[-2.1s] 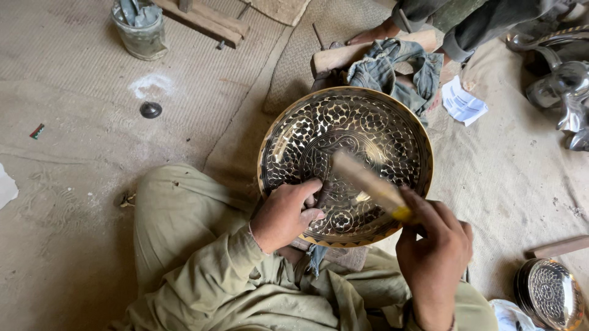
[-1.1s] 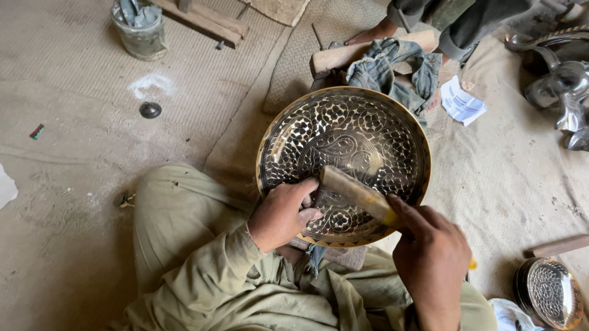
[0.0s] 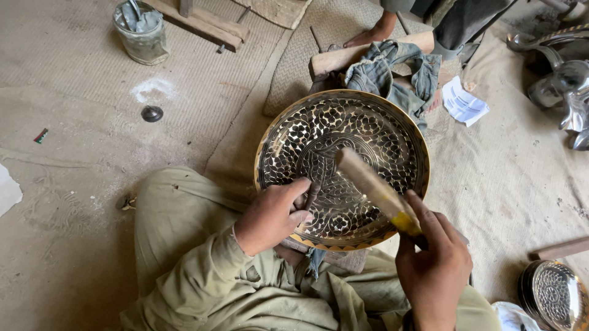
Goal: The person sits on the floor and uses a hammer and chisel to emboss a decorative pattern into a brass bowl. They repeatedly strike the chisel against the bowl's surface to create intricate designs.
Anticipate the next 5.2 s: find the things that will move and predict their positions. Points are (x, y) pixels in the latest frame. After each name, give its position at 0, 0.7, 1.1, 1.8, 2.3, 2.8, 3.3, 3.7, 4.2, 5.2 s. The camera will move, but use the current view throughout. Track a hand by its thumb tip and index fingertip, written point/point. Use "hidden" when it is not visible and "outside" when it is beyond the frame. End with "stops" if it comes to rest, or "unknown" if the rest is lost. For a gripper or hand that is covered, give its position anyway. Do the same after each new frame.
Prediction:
wooden mallet stick with yellow handle: (382, 196) (363, 196) (362, 199) (375, 190) (381, 183) (360, 203) (373, 182) (358, 188) (358, 191) (361, 177)
left hand: (310, 217)/(305, 197) (313, 214)/(305, 197) (315, 213)/(307, 194) (314, 215)/(306, 198) (314, 213)/(313, 184) (312, 213)/(309, 192) (307, 211)/(297, 194) stops
right hand: (409, 234)/(411, 193) (398, 229)/(387, 194) (399, 231)/(387, 199) (404, 222)/(402, 187) (402, 227)/(406, 188) (397, 233)/(382, 202) (405, 217)/(400, 177) (393, 213)/(380, 180) (395, 217)/(381, 186) (394, 213)/(390, 174)

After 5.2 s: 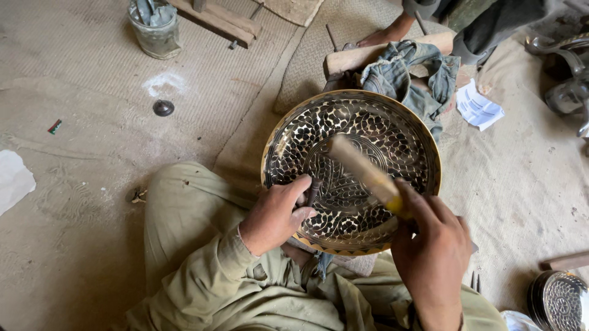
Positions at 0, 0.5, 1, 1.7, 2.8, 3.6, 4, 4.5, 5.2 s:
wooden mallet stick with yellow handle: (373, 179) (374, 179) (361, 193) (363, 190) (360, 189) (359, 189) (367, 183) (360, 195) (362, 196)
right hand: (405, 217)/(403, 177) (401, 217)/(399, 176) (392, 216)/(385, 191) (394, 218)/(386, 190) (396, 212)/(383, 187) (391, 219)/(380, 188) (399, 214)/(390, 184) (387, 224)/(379, 188) (396, 224)/(386, 192)

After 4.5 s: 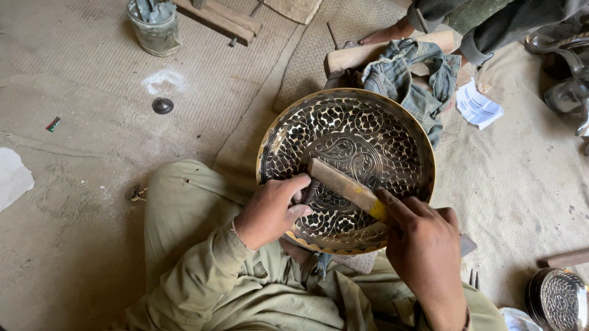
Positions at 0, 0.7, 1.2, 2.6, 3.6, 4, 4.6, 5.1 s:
wooden mallet stick with yellow handle: (357, 194) (359, 195) (367, 187) (392, 203) (387, 182) (364, 196) (378, 190) (364, 201)
small steel chisel: (310, 192) (310, 192) (309, 196) (290, 199) (327, 196) (323, 198) (328, 194) (323, 196)
left hand: (312, 209)/(303, 194) (310, 210)/(302, 195) (311, 212)/(304, 195) (299, 189)/(295, 184) (325, 213)/(327, 188) stops
right hand: (384, 223)/(376, 187) (393, 223)/(383, 191) (399, 222)/(400, 186) (387, 232)/(415, 204) (387, 217)/(405, 208) (393, 233)/(397, 212) (397, 229)/(405, 205) (396, 236)/(398, 213)

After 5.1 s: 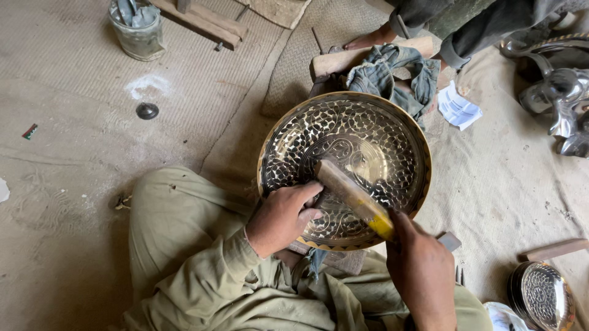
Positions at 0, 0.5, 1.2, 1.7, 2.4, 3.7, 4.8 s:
wooden mallet stick with yellow handle: (359, 201) (361, 202) (399, 191) (376, 184) (359, 201) (373, 187) (361, 196)
small steel chisel: (319, 198) (319, 198) (323, 175) (322, 191) (319, 191) stops
left hand: (322, 214)/(321, 186) (320, 214)/(320, 192) (326, 194)/(323, 178) (320, 207)/(323, 185) (319, 209)/(321, 182) stops
right hand: (391, 235)/(391, 212) (394, 237)/(395, 212) (372, 255)/(403, 217) (381, 241)/(403, 215) (378, 244)/(388, 224) (395, 236)/(407, 219) (387, 238)/(400, 222)

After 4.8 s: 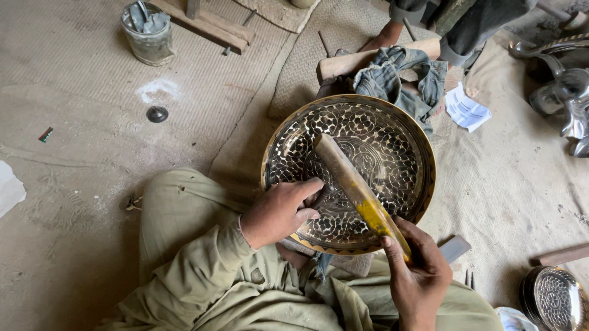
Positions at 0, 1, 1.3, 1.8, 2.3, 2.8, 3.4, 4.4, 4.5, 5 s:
wooden mallet stick with yellow handle: (363, 197) (369, 194) (378, 186) (358, 199) (365, 195) (384, 184) (359, 198) (351, 199) (363, 194) (364, 196)
small steel chisel: (320, 197) (320, 196) (321, 195) (320, 194) (320, 193) (323, 193) (319, 198) (317, 201) (314, 197) (307, 195)
left hand: (320, 214)/(322, 184) (319, 210)/(322, 184) (319, 212)/(321, 190) (320, 212)/(322, 187) (318, 211)/(321, 186) (317, 214)/(321, 188) (317, 213)/(320, 188) (314, 217)/(317, 189) (311, 217)/(314, 195) (309, 211)/(301, 191)
right hand: (388, 239)/(402, 223) (396, 235)/(405, 224) (402, 235)/(411, 222) (381, 238)/(391, 225) (392, 234)/(400, 224) (409, 231)/(418, 221) (387, 235)/(394, 224) (378, 240)/(387, 228) (390, 237)/(398, 227) (393, 236)/(402, 226)

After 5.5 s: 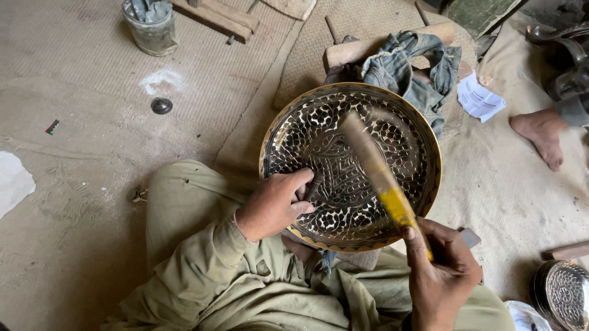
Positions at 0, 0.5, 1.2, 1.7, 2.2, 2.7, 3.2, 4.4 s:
engraved brass bowl: (351, 166) (350, 167) (347, 169) (341, 170) (367, 158) (357, 165) (349, 169) (347, 170)
wooden mallet stick with yellow handle: (385, 184) (382, 186) (363, 205) (421, 173) (471, 160) (451, 162) (449, 192) (391, 177)
small steel chisel: (312, 189) (311, 191) (309, 193) (248, 142) (264, 142) (273, 152) (326, 228) (329, 201)
left hand: (313, 207)/(307, 189) (312, 209)/(306, 190) (311, 212)/(305, 193) (257, 142)/(255, 136) (269, 143)/(271, 136) (271, 152)/(275, 142) (320, 233)/(318, 229) (336, 220)/(327, 200)
right hand: (414, 230)/(421, 219) (409, 231)/(416, 223) (392, 243)/(401, 232) (399, 222)/(424, 207) (428, 209)/(458, 200) (416, 201)/(444, 196) (403, 224)/(418, 222) (422, 210)/(423, 168)

